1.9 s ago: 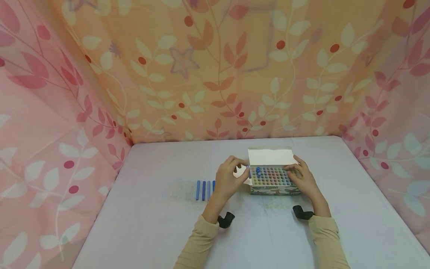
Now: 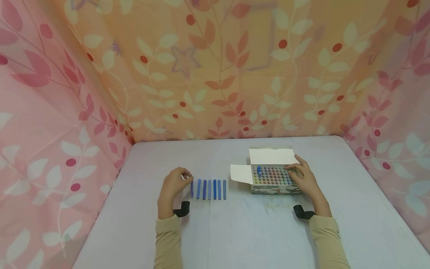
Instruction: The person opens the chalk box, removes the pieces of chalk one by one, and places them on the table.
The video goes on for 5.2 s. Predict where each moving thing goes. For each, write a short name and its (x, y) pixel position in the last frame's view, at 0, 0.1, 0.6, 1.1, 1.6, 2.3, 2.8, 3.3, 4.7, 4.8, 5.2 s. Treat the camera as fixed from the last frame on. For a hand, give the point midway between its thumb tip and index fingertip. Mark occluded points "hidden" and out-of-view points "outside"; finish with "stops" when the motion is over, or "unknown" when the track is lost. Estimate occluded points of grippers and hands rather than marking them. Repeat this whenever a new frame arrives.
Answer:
left hand: (190, 179) (190, 180) (192, 180) (193, 181) (193, 181) (196, 175) (214, 171) (239, 173) (260, 176) stops

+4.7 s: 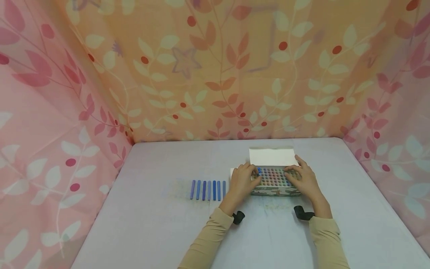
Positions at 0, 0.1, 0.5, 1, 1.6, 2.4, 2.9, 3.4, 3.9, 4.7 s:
blue chalk stick: hidden hidden (256, 172) (256, 171) (255, 168) (229, 168) (211, 170) (196, 175) (188, 187) (188, 190)
left hand: (259, 177) (259, 177) (259, 177) (259, 177) (255, 166) (225, 163) (207, 165) (192, 169) (185, 178) (186, 180)
right hand: (285, 174) (285, 173) (281, 173) (270, 176) stops

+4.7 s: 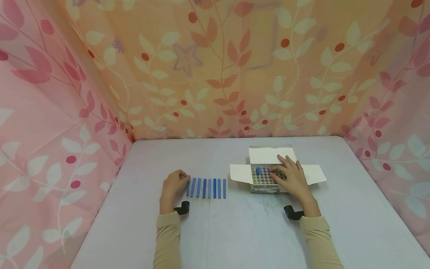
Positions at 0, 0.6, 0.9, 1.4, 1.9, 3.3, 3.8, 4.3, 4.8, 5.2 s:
left hand: (186, 178) (187, 180) (186, 181) (191, 176) (208, 170) (257, 174) (259, 173) (259, 169) (257, 164) (252, 164)

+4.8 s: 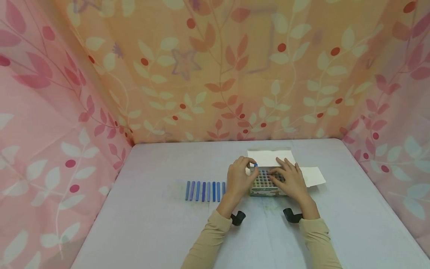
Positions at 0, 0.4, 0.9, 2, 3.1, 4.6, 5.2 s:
blue chalk stick: (256, 168) (252, 169) (239, 170) (198, 173) (180, 190) stops
left hand: (255, 166) (251, 167) (238, 167) (195, 168) (177, 181) (181, 180) (190, 172)

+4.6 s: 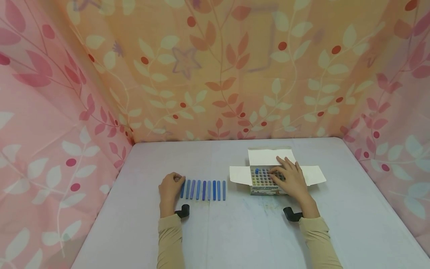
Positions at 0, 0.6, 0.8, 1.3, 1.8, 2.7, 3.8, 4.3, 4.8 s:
blue chalk stick: (257, 171) (257, 171) (257, 171) (257, 171) (257, 171) (257, 171) (258, 168) (256, 165) (247, 167)
left hand: (181, 179) (190, 171) (197, 168) (223, 168) (244, 171) (256, 173) (257, 168) (255, 163) (244, 163)

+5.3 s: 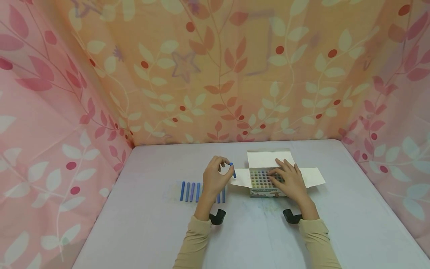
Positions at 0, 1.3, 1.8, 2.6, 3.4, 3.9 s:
blue chalk stick: (233, 170) (198, 177) (187, 183) (175, 193) stops
left hand: (230, 166) (195, 171) (184, 176) (172, 186) (176, 184) (176, 184)

